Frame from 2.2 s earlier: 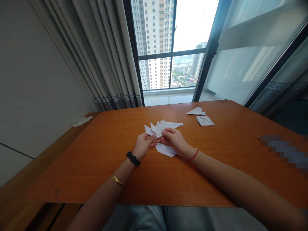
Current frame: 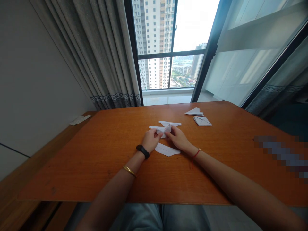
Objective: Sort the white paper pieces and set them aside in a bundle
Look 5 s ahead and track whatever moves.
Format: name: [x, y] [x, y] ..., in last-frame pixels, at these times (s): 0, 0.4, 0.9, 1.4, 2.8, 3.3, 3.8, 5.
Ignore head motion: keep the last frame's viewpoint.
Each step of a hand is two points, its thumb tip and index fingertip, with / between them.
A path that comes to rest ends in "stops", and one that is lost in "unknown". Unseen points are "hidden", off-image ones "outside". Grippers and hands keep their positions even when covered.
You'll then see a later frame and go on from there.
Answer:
white winged origami pieces: [164, 132] [164, 135] [164, 133] [166, 131] hidden [211, 135] stops
long flat folded white paper: [167, 150] [167, 150] [167, 150] [167, 150] [167, 149] [164, 144] [161, 134] [158, 129]
left hand: [162, 134]/[160, 135] [163, 138]/[160, 137] [162, 138]/[160, 137] [166, 134]/[164, 137] [156, 142]/[159, 141] [157, 146]/[156, 143] [152, 134]/[149, 127] [154, 137]/[152, 126]
right hand: [166, 132]/[167, 133] [166, 135]/[168, 136] [165, 136]/[166, 134] [172, 134]/[165, 126] unknown

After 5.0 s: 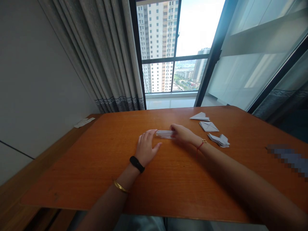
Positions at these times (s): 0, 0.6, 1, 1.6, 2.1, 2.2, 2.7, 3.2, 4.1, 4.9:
long flat folded white paper: [165, 134] [163, 146] [163, 145] [165, 144] [165, 144] [165, 144] [165, 144] [164, 145] [162, 144] [165, 144]
left hand: [160, 142]/[158, 130] [163, 147]/[163, 139] [163, 149]/[162, 138] [160, 141]/[161, 136] [160, 141]/[163, 142] [160, 141]/[162, 142] [162, 146]/[162, 146] [159, 141]/[159, 140] [161, 147]/[160, 136] [159, 147]/[161, 135]
right hand: [174, 136]/[171, 132] [170, 145]/[168, 145] [170, 146]/[165, 141] [171, 144]/[169, 144] [170, 144]/[168, 144] [170, 144]/[168, 144] [170, 145]/[168, 145] [170, 145]/[169, 145] [171, 145]/[168, 144] [172, 143]/[169, 143]

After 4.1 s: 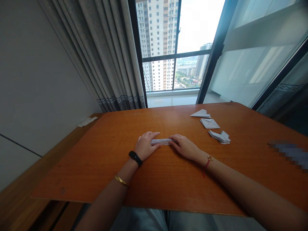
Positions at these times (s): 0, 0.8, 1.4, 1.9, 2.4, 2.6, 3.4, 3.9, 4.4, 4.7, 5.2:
white winged origami pieces: [220, 137] [220, 137] [220, 137] [220, 137] [220, 137] [220, 137] [220, 137] [220, 137] [220, 137] [213, 137] [171, 138]
long flat folded white paper: [162, 141] [164, 141] [163, 141] [225, 157] [234, 155] [235, 154] [235, 154] [235, 154] [235, 154] [217, 150] [188, 164]
left hand: [161, 144]/[160, 134] [159, 144]/[160, 133] [157, 139]/[159, 134] [159, 138]/[159, 131] [161, 140]/[160, 135] [161, 140]/[159, 135] [170, 157]/[175, 148] [170, 159]/[174, 151] [168, 153]/[171, 148] [169, 152]/[171, 147] [173, 158]/[173, 142]
right hand: [170, 142]/[168, 141] [172, 141]/[169, 140] [170, 144]/[168, 146] [232, 151]/[233, 152] [244, 152]/[239, 149] [238, 144]/[241, 137] [173, 149]/[171, 149] [172, 149]/[171, 150] [207, 142]/[205, 128] [212, 143]/[209, 138] [192, 118]/[196, 115]

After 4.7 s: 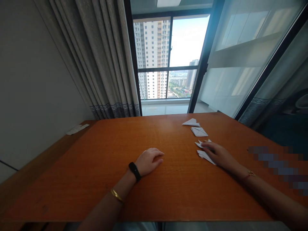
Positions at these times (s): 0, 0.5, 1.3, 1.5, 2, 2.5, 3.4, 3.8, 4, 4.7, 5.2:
white winged origami pieces: [202, 144] [165, 146] [156, 146] [157, 146] [158, 148] hidden hidden hidden hidden hidden hidden
long flat folded white paper: [206, 157] [179, 169] stops
square folded white paper: [199, 132] [199, 132] [199, 132] [199, 132] [170, 148] [168, 145] [172, 149] [172, 149] [165, 152] [164, 148] [159, 146]
triangular white paper plane: [192, 123] [192, 123] [178, 129] [176, 131] [172, 135] [172, 135] [171, 132] [169, 142] [168, 142] [169, 133] [172, 137]
left hand: [163, 161]/[165, 155] [167, 167]/[166, 150] [167, 176]/[163, 147] [165, 161]/[158, 142] [163, 157]/[153, 135] [159, 155]/[163, 150] [152, 148]/[158, 145] [152, 153]/[157, 150] [164, 167]/[159, 144] [161, 159]/[158, 143] [157, 152]/[156, 145]
right hand: [202, 150]/[199, 146] [184, 127]/[187, 124] unknown

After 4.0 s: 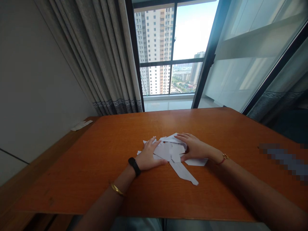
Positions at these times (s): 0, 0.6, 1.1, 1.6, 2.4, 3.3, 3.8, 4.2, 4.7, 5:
long flat folded white paper: [183, 171] [183, 171] [183, 171] [183, 171] [183, 171] [183, 171] [183, 171] [183, 171] [183, 171] [181, 179]
square folded white paper: [168, 149] [167, 144] [161, 142] [155, 135] [159, 151] [160, 152] [159, 154] [159, 154] hidden hidden
triangular white paper plane: [171, 139] [172, 129] [176, 133] [176, 133] [176, 133] [176, 133] [176, 133] [177, 134] hidden hidden
left hand: [167, 164]/[161, 141] [163, 156]/[161, 139] [160, 149]/[159, 141] [155, 142]/[155, 140] [151, 148]/[153, 148] [163, 161]/[163, 147] [146, 135]/[130, 122] [158, 164]/[151, 137] [160, 154]/[151, 129] [170, 167]/[168, 136]
right hand: [182, 160]/[175, 137] [184, 136]/[177, 132] [174, 156]/[168, 142] [178, 141]/[174, 139] [181, 137]/[180, 133] [184, 157]/[184, 156] [176, 147]/[174, 146] [181, 138]/[180, 132] [184, 138]/[178, 129] [176, 150]/[173, 142]

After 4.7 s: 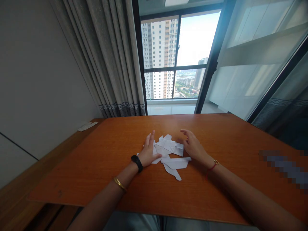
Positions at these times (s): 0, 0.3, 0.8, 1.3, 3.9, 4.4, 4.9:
pile of folded white papers: [167, 150] [167, 153] [155, 138] [147, 138] [123, 131] stops
left hand: [161, 155]/[153, 132] [170, 168]/[169, 138] [160, 146]/[153, 131] [147, 142]/[135, 131] [165, 180]/[178, 173] unknown
right hand: [185, 141]/[178, 132] [177, 152]/[174, 145] [177, 151]/[177, 146] [175, 152]/[174, 148] unknown

